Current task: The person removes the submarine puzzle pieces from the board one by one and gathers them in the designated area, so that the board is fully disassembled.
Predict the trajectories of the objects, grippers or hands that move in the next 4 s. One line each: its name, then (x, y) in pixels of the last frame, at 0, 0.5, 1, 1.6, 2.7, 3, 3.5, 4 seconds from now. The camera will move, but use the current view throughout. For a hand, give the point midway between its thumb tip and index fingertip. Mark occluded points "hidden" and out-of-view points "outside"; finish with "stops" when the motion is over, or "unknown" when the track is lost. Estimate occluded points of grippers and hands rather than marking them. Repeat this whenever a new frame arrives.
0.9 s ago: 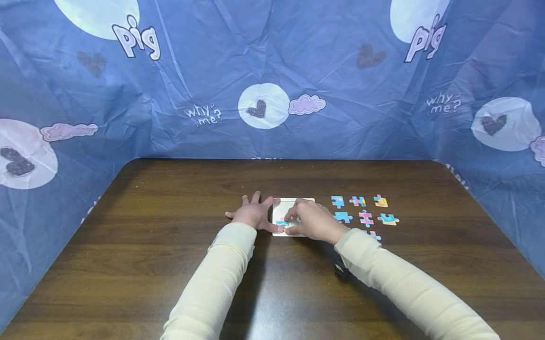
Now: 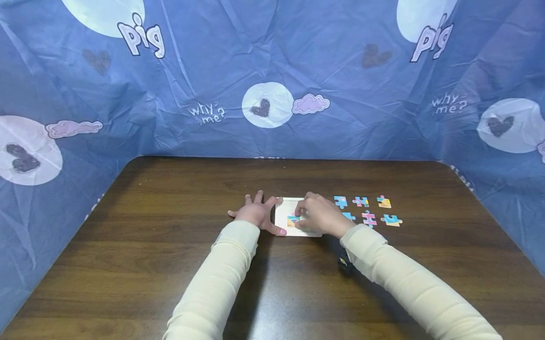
orange and blue puzzle piece: (294, 222) (296, 221) (296, 221) (296, 221) (298, 221) (307, 218) (328, 210) (350, 214)
right hand: (293, 220) (295, 220) (296, 220) (296, 220) (296, 221) (305, 218) (326, 212) (347, 214)

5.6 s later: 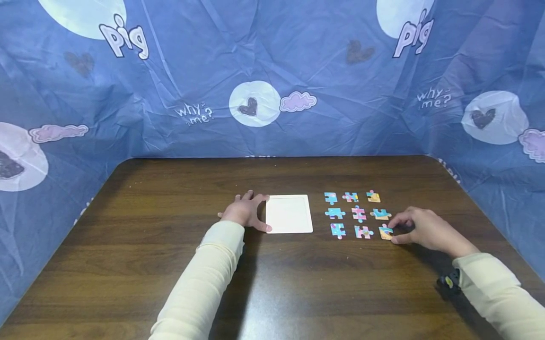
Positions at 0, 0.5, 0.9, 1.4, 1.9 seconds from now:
right hand: (380, 233) (380, 228) (370, 213) (348, 208) (336, 203)

